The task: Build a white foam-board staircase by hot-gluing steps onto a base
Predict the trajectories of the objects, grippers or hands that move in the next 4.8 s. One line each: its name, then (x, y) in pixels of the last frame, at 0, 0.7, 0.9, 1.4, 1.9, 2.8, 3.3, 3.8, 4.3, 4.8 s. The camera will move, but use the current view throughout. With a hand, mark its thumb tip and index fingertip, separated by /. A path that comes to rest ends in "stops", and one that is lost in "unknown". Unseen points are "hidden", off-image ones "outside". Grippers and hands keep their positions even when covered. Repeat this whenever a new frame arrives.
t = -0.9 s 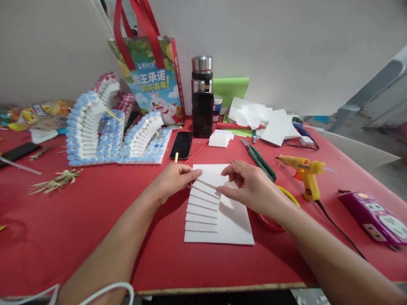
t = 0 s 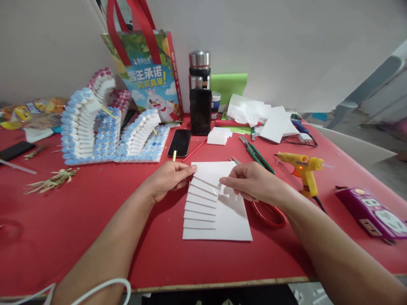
left hand: (200, 169)/(195, 180) (203, 171)/(191, 181) (203, 171)/(190, 180) (199, 165)/(194, 178) (202, 173)/(192, 181) (202, 171)/(192, 180) (203, 173)/(193, 181) (203, 174)/(192, 182) (205, 176)/(192, 183) (206, 178)/(193, 183)
right hand: (218, 179)/(236, 190) (216, 182)/(233, 192) (216, 183)/(234, 192) (216, 180)/(228, 192) (217, 183)/(228, 193) (216, 183)/(229, 192) (216, 183)/(227, 193) (216, 183)/(226, 192) (215, 185)/(231, 195) (214, 185)/(231, 195)

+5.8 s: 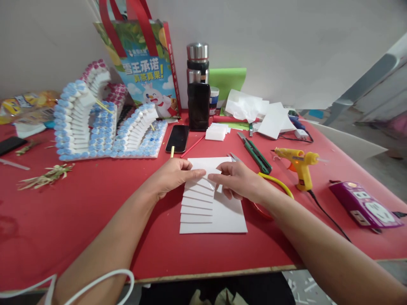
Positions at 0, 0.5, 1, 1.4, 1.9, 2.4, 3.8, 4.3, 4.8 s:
white foam-board staircase on base: (212, 197) (211, 201) (212, 201) (210, 196) (224, 193) (242, 211) (223, 202) (218, 200) (217, 200)
short yellow stick: (172, 152) (172, 152) (172, 152) (172, 152) (172, 152) hidden (171, 152) (165, 140) (162, 152)
left hand: (208, 174)/(195, 178) (209, 171)/(200, 166) (209, 169)/(201, 164) (206, 177)/(194, 149) (199, 185)/(192, 147) (185, 191)/(201, 151) (171, 159)/(168, 160) (166, 148)/(165, 148) (159, 157)/(158, 155)
right hand: (208, 177)/(221, 184) (206, 178)/(219, 178) (208, 178)/(220, 179) (210, 170)/(217, 175) (231, 148)/(233, 157) (228, 146)/(227, 161) (228, 183)/(220, 172) (226, 185)/(223, 176) (227, 183)/(225, 179)

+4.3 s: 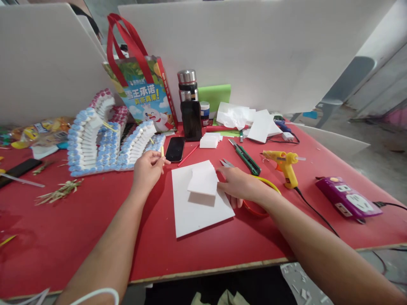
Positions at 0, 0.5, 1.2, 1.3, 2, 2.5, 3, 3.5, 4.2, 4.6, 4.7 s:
short yellow stick: (162, 152) (161, 163) hidden hidden hidden (158, 168) stops
long red stick: (188, 155) (188, 155) (192, 151) (193, 149) (170, 141) (179, 172) (198, 172) stops
left hand: (164, 159)/(163, 159) (159, 167)/(158, 166) (186, 157)/(185, 159) (186, 155)/(186, 157) (173, 165)/(168, 166) (194, 197)/(192, 198) (200, 199)/(199, 199) (197, 199)/(200, 199) (201, 197)/(203, 199) (204, 196)/(204, 199) (205, 195)/(204, 199)
right hand: (219, 188)/(216, 181) (220, 186)/(219, 183) (220, 186)/(218, 184) (220, 185)/(218, 184) (218, 186)/(217, 184) (213, 186)/(211, 181) (220, 177)/(217, 169) (198, 187)/(204, 192) stops

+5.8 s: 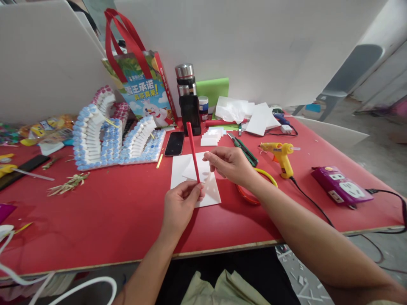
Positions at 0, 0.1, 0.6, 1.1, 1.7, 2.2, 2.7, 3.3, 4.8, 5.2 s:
long red stick: (193, 155) (192, 156) (150, 143) (145, 164) (164, 153) (173, 151) (174, 149) (193, 149) (206, 203) (225, 214)
scissors with red and yellow handles: (253, 180) (253, 180) (253, 180) (253, 180) (253, 180) (253, 180) (243, 169) (246, 173) (273, 181) (285, 182)
left hand: (203, 185)/(203, 187) (202, 187)/(202, 189) (192, 177)/(193, 177) (196, 174)/(197, 173) (201, 156)/(206, 159) (210, 157)/(210, 160) (196, 155)/(200, 154) (194, 152)/(198, 159) (239, 167)/(241, 180) (244, 179)/(249, 183)
right hand: (205, 154)/(206, 164) (204, 156)/(205, 165) (195, 179)/(189, 174) (200, 176)/(196, 177) (214, 158)/(212, 158) (217, 157)/(215, 158) (247, 172)/(245, 166) (252, 181)/(245, 172) (252, 190)/(260, 195) (263, 187)/(276, 197)

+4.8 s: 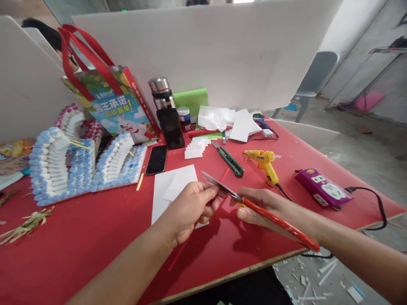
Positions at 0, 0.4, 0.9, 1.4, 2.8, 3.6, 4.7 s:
long red stick: (186, 241) (210, 246) (210, 257) (127, 193) (137, 194) stops
short red stick piece: hidden hidden (202, 174) (202, 174) (192, 209) (190, 209) (214, 200)
scissors with red and yellow handles: (256, 208) (269, 203) (269, 203) (237, 189) (230, 191) stops
left hand: (222, 187)/(226, 201) (231, 196)/(236, 201) (235, 201)/(238, 211) (152, 177)/(155, 179) (185, 215)/(190, 214) (186, 214)/(189, 215) (212, 204)/(219, 206)
right hand: (236, 219)/(247, 217) (249, 209)/(264, 215) (243, 205)/(262, 214) (235, 189)/(243, 187) (195, 217)/(193, 219) (197, 212)/(194, 215) (219, 197)/(220, 197)

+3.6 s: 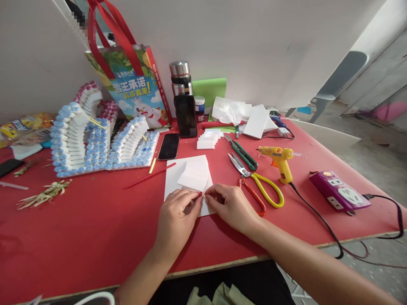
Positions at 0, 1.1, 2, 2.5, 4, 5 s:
short red stick piece: (201, 195) (231, 187) (216, 155) (226, 163) (233, 170) (181, 207)
scissors with red and yellow handles: (254, 181) (254, 181) (250, 183) (268, 191) (267, 195) (243, 175)
left hand: (200, 198)/(202, 200) (232, 189)/(238, 193) (220, 159)/(218, 163) (227, 168)/(227, 168) (230, 171)/(235, 173) (179, 205)/(174, 211)
right hand: (209, 198)/(206, 201) (241, 183)/(239, 184) (255, 188)/(254, 182) (258, 202)/(251, 184) (248, 196)/(251, 197) (206, 218)/(221, 199)

